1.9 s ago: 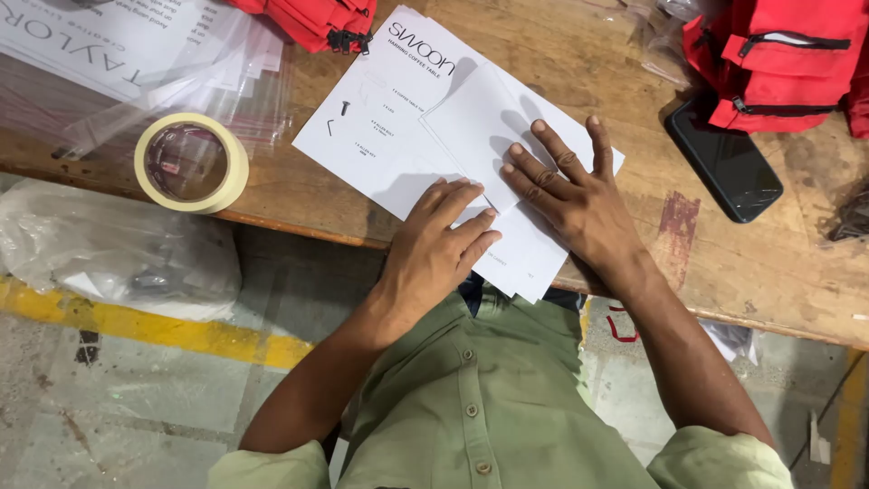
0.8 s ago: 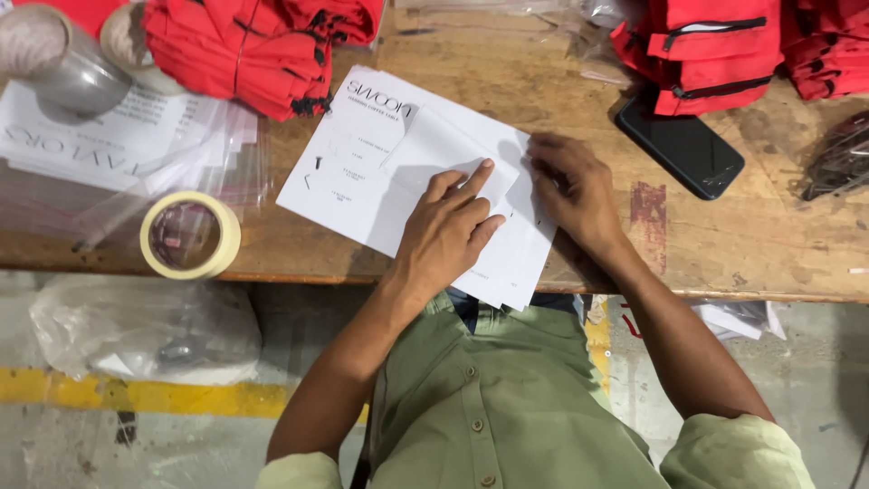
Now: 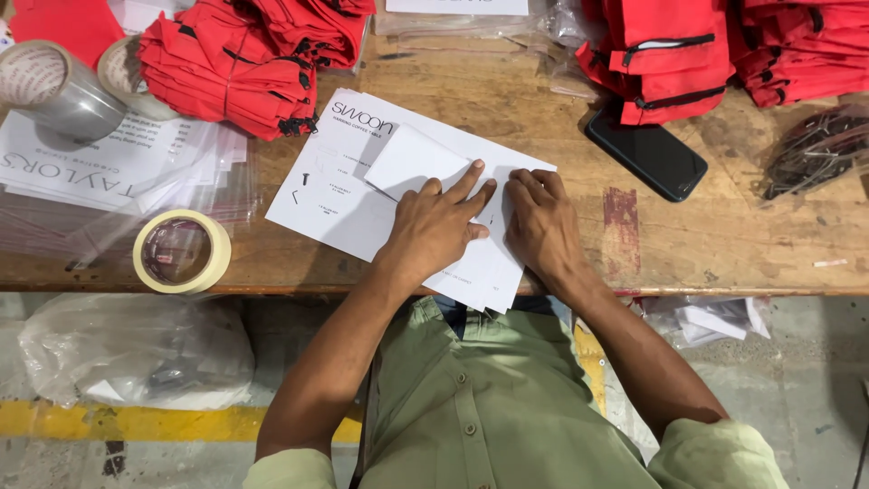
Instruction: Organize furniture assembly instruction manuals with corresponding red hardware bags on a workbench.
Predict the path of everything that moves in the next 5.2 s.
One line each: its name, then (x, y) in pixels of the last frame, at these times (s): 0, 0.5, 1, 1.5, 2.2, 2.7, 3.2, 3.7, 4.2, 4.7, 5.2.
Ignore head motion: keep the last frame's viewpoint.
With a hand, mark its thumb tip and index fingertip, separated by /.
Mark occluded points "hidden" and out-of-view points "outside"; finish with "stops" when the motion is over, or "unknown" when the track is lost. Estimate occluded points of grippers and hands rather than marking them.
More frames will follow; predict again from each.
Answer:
folded white instruction manual: (424, 174) (434, 183) (432, 171) (408, 168) (406, 183) (417, 193) (401, 191) (374, 206) (510, 139) (506, 209) (502, 194)
red hardware zip pouch: hidden hidden hidden hidden hidden outside outside (446, 180) (396, 185) (404, 168) (405, 176)
left hand: (487, 233)/(490, 184) (455, 169)/(416, 123) (437, 203)/(426, 162) (446, 219)/(434, 194) (397, 211)/(341, 177) (394, 225)/(346, 176) (386, 215)/(339, 179) (342, 225)/(323, 193) (443, 170)/(412, 127) (465, 183)/(463, 168) (431, 243)/(432, 220)
right hand: (519, 208)/(510, 179) (517, 209)/(497, 173) (489, 179)/(465, 145) (419, 148)/(417, 92) (394, 32)/(389, 15) outside outside (481, 172)/(459, 167) (536, 153)/(540, 93) (505, 181)/(492, 176) (484, 161)/(482, 167)

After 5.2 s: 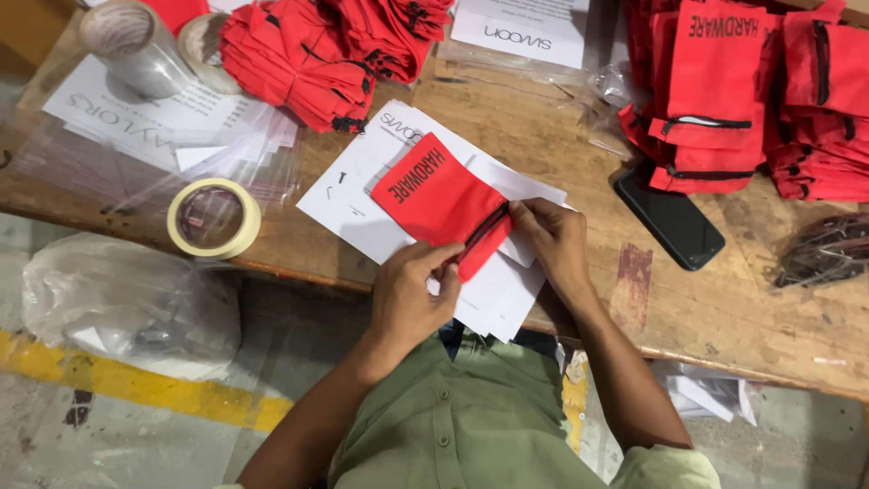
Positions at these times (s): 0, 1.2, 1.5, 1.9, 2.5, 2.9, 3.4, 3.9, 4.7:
folded white instruction manual: (527, 238) (518, 259) (511, 262) (506, 261) (517, 267) (521, 266) (523, 256) (514, 242) hidden
red hardware zip pouch: (443, 204) (427, 196) (444, 185) (448, 181) (454, 196) (476, 206) (489, 218) (473, 205) (528, 180)
left hand: (457, 269)/(462, 248) (483, 210)/(470, 213) (497, 199)/(495, 196) (472, 230)/(475, 223) (509, 233)/(517, 221) (494, 262)/(501, 234) (498, 263)/(513, 240) (491, 272)/(503, 230) (487, 267)/(492, 249)
right hand: (517, 204)/(513, 210) (511, 284)/(513, 259) (506, 290)/(500, 264) (512, 283)/(537, 237) (512, 276)/(551, 225) (514, 269)/(578, 227) (511, 273)/(522, 261) (499, 256)/(516, 263) (550, 222)/(546, 213)

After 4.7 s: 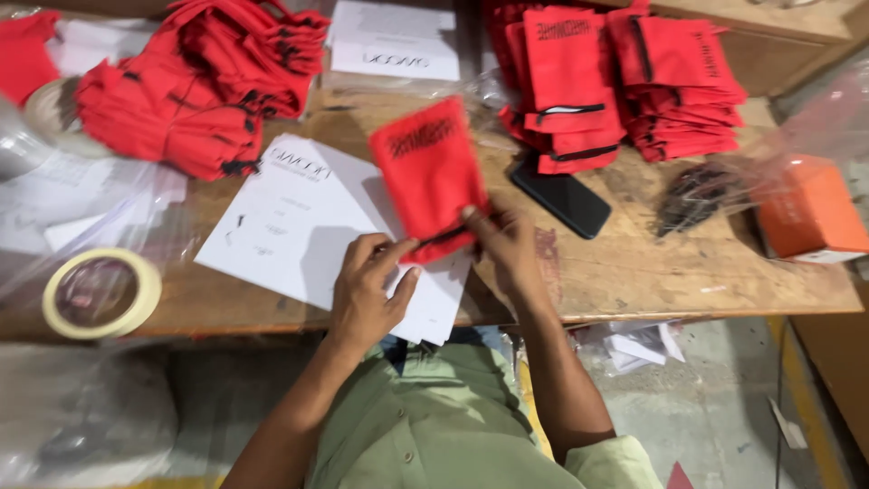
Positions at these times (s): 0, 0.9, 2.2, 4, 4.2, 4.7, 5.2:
red hardware zip pouch: (432, 177) (549, 103) stops
Swoon assembly diagram sheet: (333, 234) (316, 243) (304, 248) (315, 205) (327, 215) (237, 220) (398, 269)
Swoon printed text sheet: (394, 41) hidden hidden hidden (390, 116) (440, 275) (505, 260)
left hand: (414, 267)/(415, 249) (432, 335)/(418, 268) (361, 292)/(374, 279) (360, 302)/(360, 287) (364, 309)/(363, 294) (243, 275)/(230, 248) (451, 348)/(466, 329)
right hand: (465, 212)/(461, 205) (457, 249)/(470, 218) (487, 206)/(502, 175) unknown

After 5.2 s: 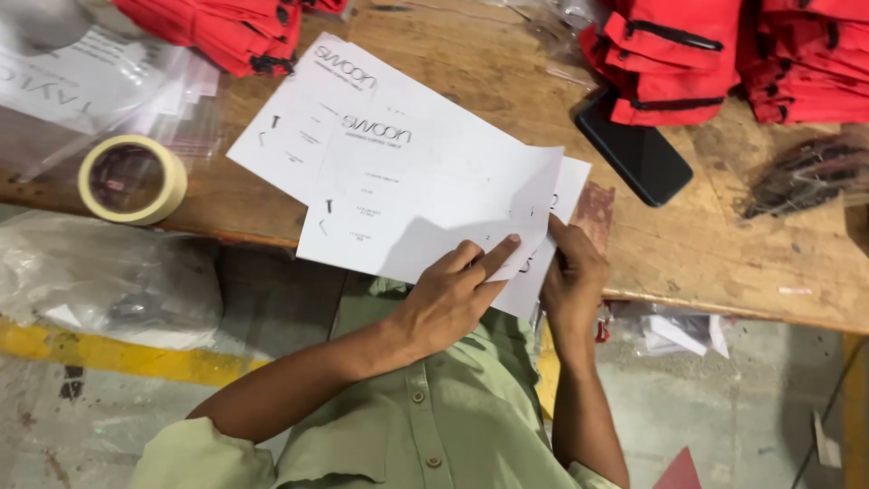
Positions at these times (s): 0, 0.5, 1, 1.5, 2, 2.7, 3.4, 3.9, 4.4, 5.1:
Swoon assembly diagram sheet: (434, 197) (454, 211) (477, 215) (482, 214) (479, 216) (479, 214) (449, 174) (444, 164) (414, 151) (409, 161)
Swoon printed text sheet: (559, 204) (324, 239) (348, 254) hidden hidden hidden hidden hidden hidden hidden
left hand: (481, 288)/(500, 272) (483, 299)/(501, 296) (369, 108)/(388, 82) (379, 105)/(408, 89) (384, 113)/(414, 94) (389, 125)/(410, 83) (341, 101)/(349, 54) (334, 94)/(342, 51) (347, 99)/(351, 58) (350, 86)/(370, 60)
right hand: (546, 243)/(545, 214) (544, 223)/(537, 220) (568, 218)/(566, 216) (582, 213)/(574, 215) (579, 213)/(572, 219) (576, 211)/(572, 214) (542, 251)/(577, 203) (538, 233)/(582, 178) (474, 223)/(442, 157) (445, 237)/(407, 183)

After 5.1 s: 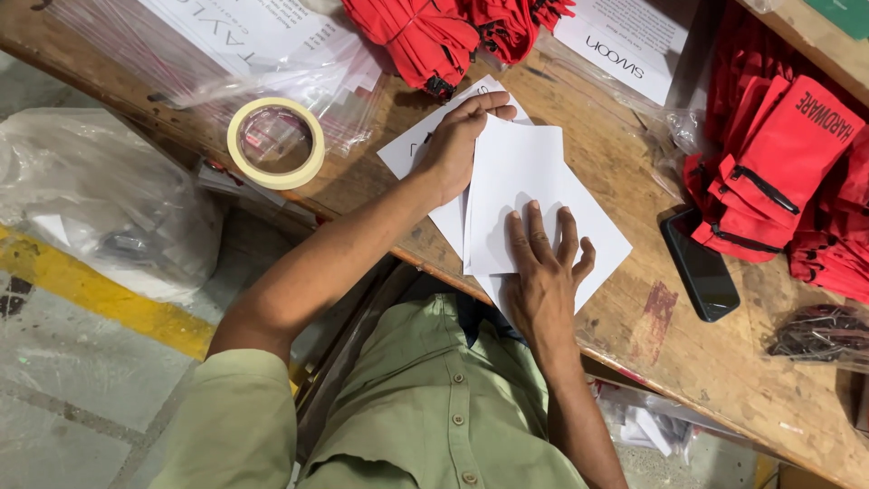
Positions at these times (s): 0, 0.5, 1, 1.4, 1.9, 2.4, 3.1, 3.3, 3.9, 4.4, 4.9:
Swoon assembly diagram sheet: (513, 197) (515, 198) (519, 199) (522, 197) (511, 207) (512, 206) (506, 206) (530, 192) (532, 179) (525, 190) (524, 189)
left hand: (482, 113)/(508, 99) (489, 112)/(512, 107) (499, 121)/(514, 111) (492, 140)/(514, 112) (481, 146)/(514, 110) (472, 148)/(508, 104) (492, 132)/(513, 85) (518, 136)/(528, 75) (507, 289)/(513, 241) (506, 276)/(507, 248) (506, 275)/(506, 248)
right hand: (523, 275)/(513, 216) (521, 278)/(509, 218) (522, 276)/(509, 218) (522, 279)/(518, 223) (511, 199)/(552, 161) (518, 176)/(555, 142) (574, 257)/(582, 235) (574, 216)/(568, 230) (575, 233)/(580, 214) (554, 253)/(534, 218) (546, 249)/(530, 212)

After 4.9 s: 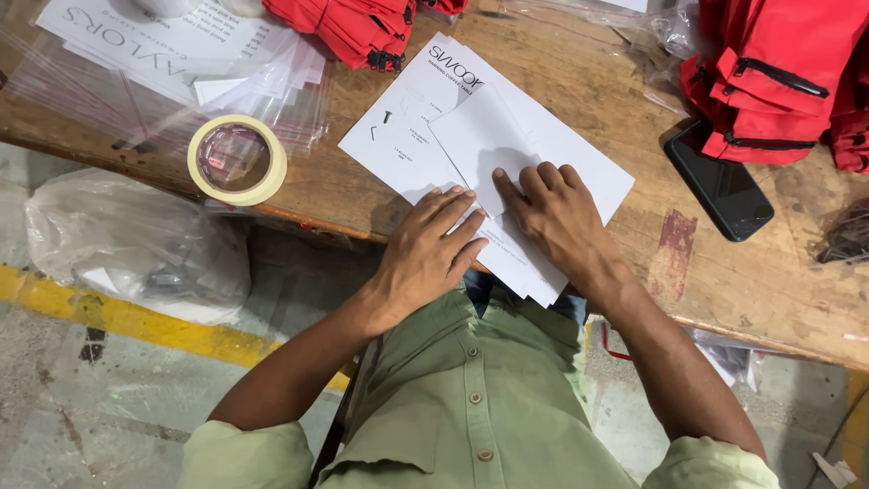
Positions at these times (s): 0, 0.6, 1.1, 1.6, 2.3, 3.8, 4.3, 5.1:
Swoon assembly diagram sheet: (486, 147) (481, 143) (477, 138) (478, 137) (480, 133) (481, 152) (468, 116) (450, 113)
left hand: (484, 242)/(479, 213) (484, 240)/(478, 215) (493, 231)/(491, 207) (519, 205)/(507, 203) (520, 204)/(539, 166) (497, 200)/(473, 133) (450, 176)/(439, 118) (448, 172)/(428, 113)
right hand: (526, 205)/(500, 169) (518, 196)/(496, 160) (521, 197)/(511, 150) (567, 215)/(559, 181) (553, 211)/(549, 171) (487, 118)/(499, 123) outside outside

